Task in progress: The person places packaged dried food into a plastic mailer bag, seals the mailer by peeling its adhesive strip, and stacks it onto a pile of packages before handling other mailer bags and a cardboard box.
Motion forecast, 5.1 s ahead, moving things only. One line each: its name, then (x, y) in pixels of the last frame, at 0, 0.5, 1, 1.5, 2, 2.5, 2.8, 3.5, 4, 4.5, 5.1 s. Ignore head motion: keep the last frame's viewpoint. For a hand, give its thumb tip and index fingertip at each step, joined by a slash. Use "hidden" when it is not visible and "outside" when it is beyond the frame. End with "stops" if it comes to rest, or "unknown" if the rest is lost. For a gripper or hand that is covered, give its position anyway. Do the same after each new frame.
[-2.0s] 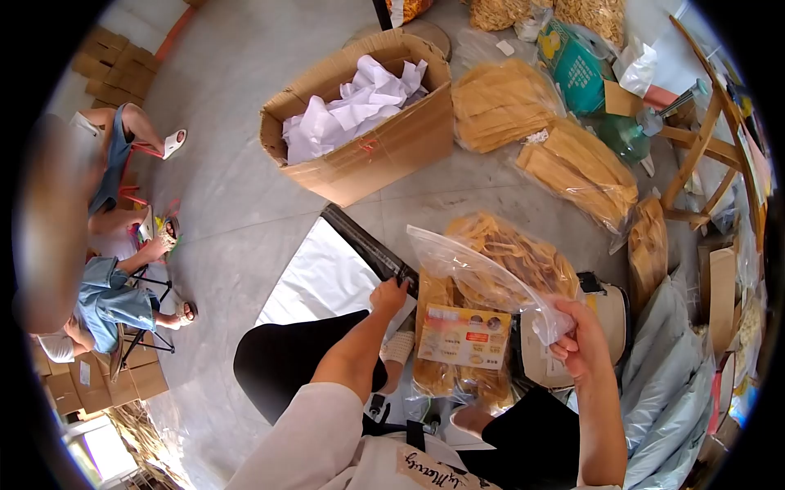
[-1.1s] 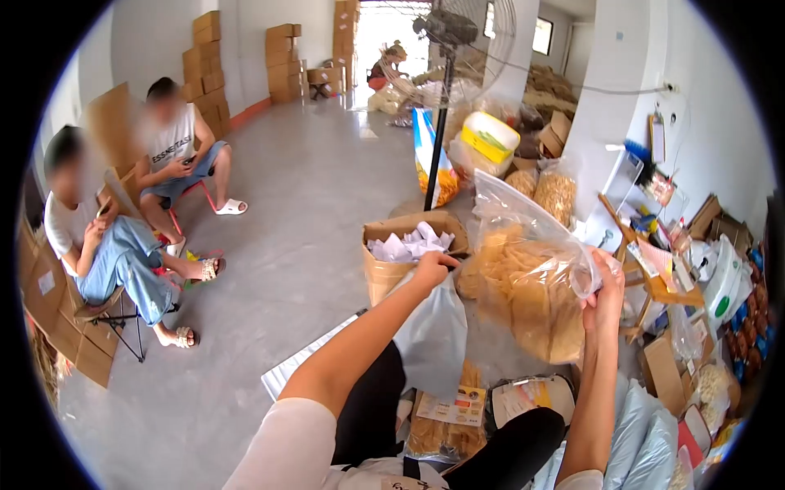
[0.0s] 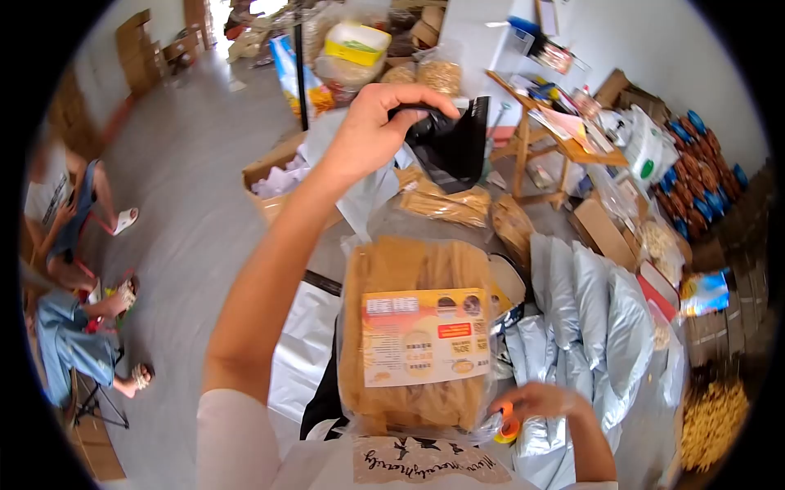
clear bag of dried tofu sticks with label: (417, 337) (444, 336) (444, 336) (444, 336) (444, 336) (444, 336) (444, 336) (457, 314) hidden hidden hidden
grey plastic mailer bag: (392, 165) (464, 231) (425, 243) (419, 223) (427, 232) (444, 274) (421, 312) (455, 291) (479, 302) (466, 317) (455, 324)
left hand: (423, 116)/(446, 113) (439, 258)/(472, 267) (325, 214)/(332, 199) (335, 213)/(339, 202) (350, 226)/(356, 232) (345, 293)/(344, 290) (338, 381)/(348, 389) (344, 278)/(359, 257) (440, 359)/(460, 342) (404, 401)/(427, 379) (367, 403)/(385, 385)
right hand: (508, 419)/(496, 410) (512, 268)/(510, 235) (523, 253)/(522, 248) (498, 236)/(495, 228) (501, 249)/(497, 244) (528, 320)/(524, 305) (497, 407)/(490, 389) (563, 327)/(557, 320) (478, 354)/(463, 330) (492, 375)/(486, 356) (505, 344)/(502, 322)

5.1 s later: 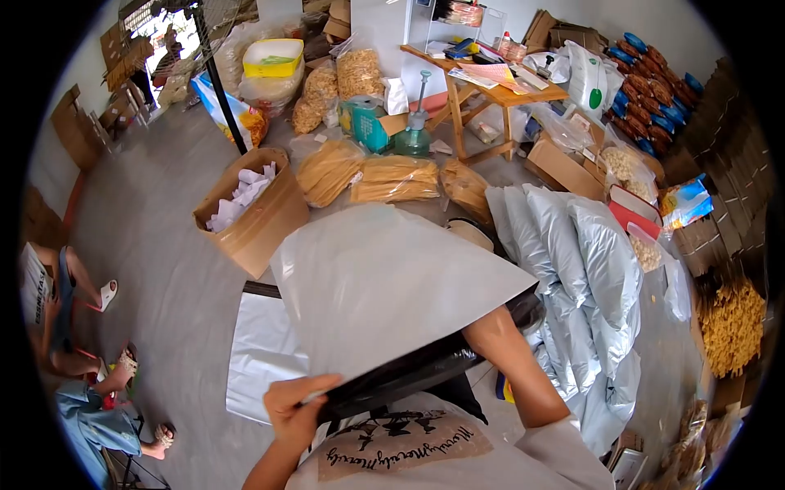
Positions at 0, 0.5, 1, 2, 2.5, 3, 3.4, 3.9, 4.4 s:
grey plastic mailer bag: (392, 300) (388, 299) (351, 306) (371, 318) (367, 316) (370, 310) (365, 306) (378, 301) (383, 304)
left hand: (324, 396)/(331, 375) (268, 383)/(274, 362) (237, 391)/(242, 369) (315, 425)/(322, 417) (314, 421)/(304, 414) (304, 393)/(301, 389) (304, 397)/(297, 391) (315, 378)/(309, 373) (310, 378)/(301, 372)
right hand: (460, 308)/(451, 286) (545, 280)/(536, 260) (498, 356)/(487, 318) (477, 369)/(478, 373) (489, 363)/(482, 371) (482, 361)/(480, 365) (490, 352)/(492, 355) (479, 352)/(483, 348) (483, 354)/(483, 351)

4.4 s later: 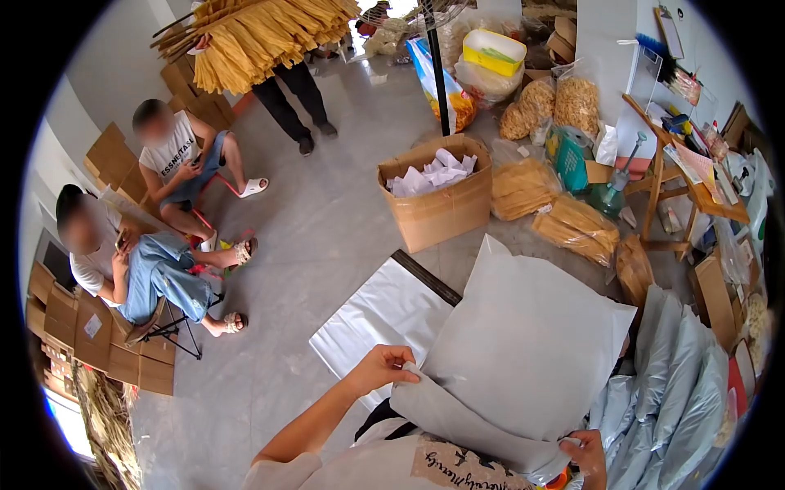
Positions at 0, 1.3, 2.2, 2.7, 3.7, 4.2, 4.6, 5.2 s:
grey plastic mailer bag: (521, 355) (545, 355) (537, 359) (543, 361) (527, 354) (536, 352) (547, 353) (551, 341)
left hand: (417, 381)/(413, 372) (424, 377)/(436, 376) (407, 381)/(394, 361) (400, 382)/(384, 361) (435, 359)/(439, 351) (449, 353)/(451, 338) (468, 338)/(481, 339) (457, 303)/(479, 305)
right hand: (562, 445)/(563, 443) (450, 372)/(454, 373) outside/(632, 478) outside (559, 433)/(560, 440) (544, 435)/(559, 423) (559, 420)/(563, 401) (562, 412)/(556, 392)

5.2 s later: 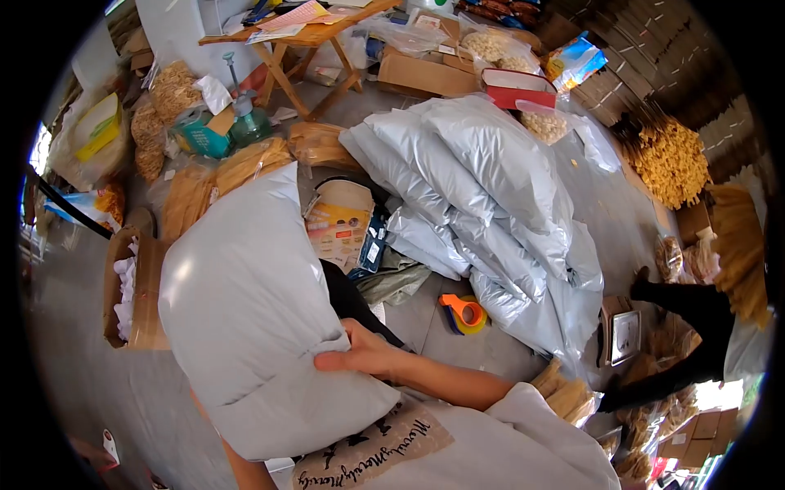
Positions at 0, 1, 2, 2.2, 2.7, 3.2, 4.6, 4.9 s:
grey plastic mailer bag: (258, 318) (273, 305) (423, 238) (487, 215) (530, 112) (466, 150) (494, 133) (494, 133)
left hand: (193, 384)/(209, 356) (211, 358)/(234, 334) (287, 290)/(326, 267) (305, 282)/(286, 238) (258, 303)/(245, 281) (261, 304)/(252, 286) (288, 344)/(296, 336) (307, 370)/(293, 332)
right hand: (317, 363)/(302, 348) (372, 379)/(383, 323) (520, 328)/(497, 295) (567, 310)/(544, 279) (604, 168)/(587, 150) (548, 190)/(528, 181) (296, 259)/(284, 264) (297, 260)/(286, 267)

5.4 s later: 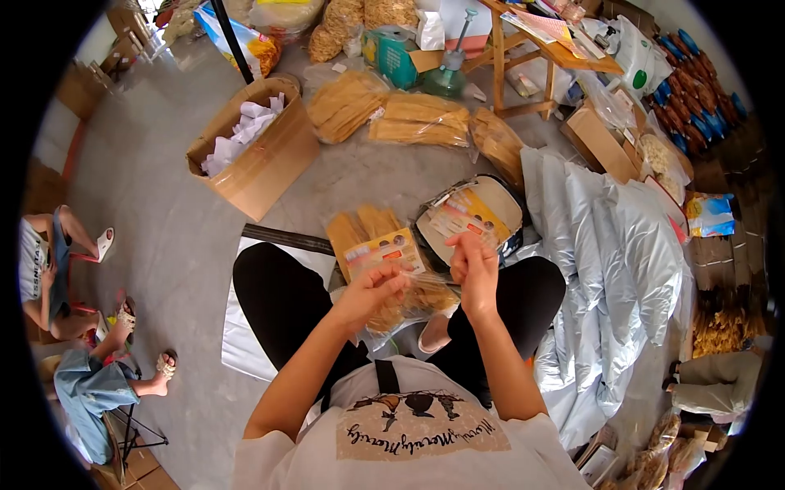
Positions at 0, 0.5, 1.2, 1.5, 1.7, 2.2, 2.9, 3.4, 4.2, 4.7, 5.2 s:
clear bag of dried tofu sticks with label: (383, 257) (383, 257) (383, 257) (383, 257) (383, 257) (380, 261) (385, 266) (385, 269) (427, 272) (492, 258) (414, 280)
grey plastic mailer bag: (288, 260) (288, 260) (288, 260) (288, 260) (288, 260) (288, 260) (288, 260) (255, 214) (174, 160) (260, 199) (311, 151)
thin clear adhesive liner strip: (427, 277) (383, 270) hidden hidden hidden hidden hidden hidden hidden hidden hidden
left hand: (404, 279)/(409, 283) (364, 239)/(370, 251) (218, 123)/(216, 122) (197, 113)/(192, 106) (201, 104)/(199, 93) (175, 130)/(170, 125) (313, 272)/(310, 248) (307, 269)/(310, 265) (252, 210)/(243, 237) (284, 174)/(293, 167) (305, 141)/(338, 115)
right hand: (469, 236)/(449, 246) (392, 290)/(395, 273) (394, 299)/(393, 286) (383, 280)/(380, 268) (392, 268)/(391, 258) (407, 268)/(412, 260) (422, 293)/(440, 282) (432, 322)/(446, 299) (444, 229)/(442, 213) (640, 191)/(620, 153) (461, 401)/(454, 392)

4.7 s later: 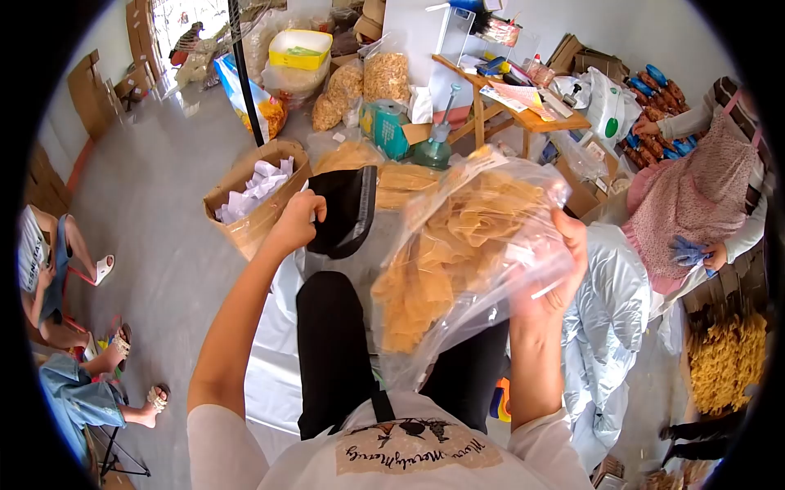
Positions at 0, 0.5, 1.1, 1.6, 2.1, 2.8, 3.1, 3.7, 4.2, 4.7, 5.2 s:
clear bag of dried tofu sticks with label: (466, 257) (411, 318) (431, 352) (431, 352) (431, 352) (431, 352) (431, 352) (431, 352) (431, 352) (431, 352) hidden
grey plastic mailer bag: (331, 220) (361, 196) (508, 218) (480, 207) (465, 244) (488, 243) (468, 241) (444, 218) (459, 209) (451, 248) (433, 296)
left hand: (307, 225)/(315, 219) (334, 197)/(361, 179) (422, 272)/(482, 280) (311, 247)/(323, 216) (350, 235)/(345, 232) (387, 235)/(391, 229) (379, 240)/(382, 237) (369, 222)/(376, 216) (364, 211)/(367, 220) (324, 345)/(323, 343) (321, 397)/(327, 401)
right hand: (561, 211)/(545, 191) (457, 424)/(449, 417) (535, 236)/(558, 198) (543, 268)/(545, 253) (553, 284)/(547, 267) (477, 282)/(491, 225) (511, 239)/(505, 218) (509, 260)/(503, 255) (515, 255)/(514, 244) (516, 346)/(511, 328) (486, 419)/(474, 400)

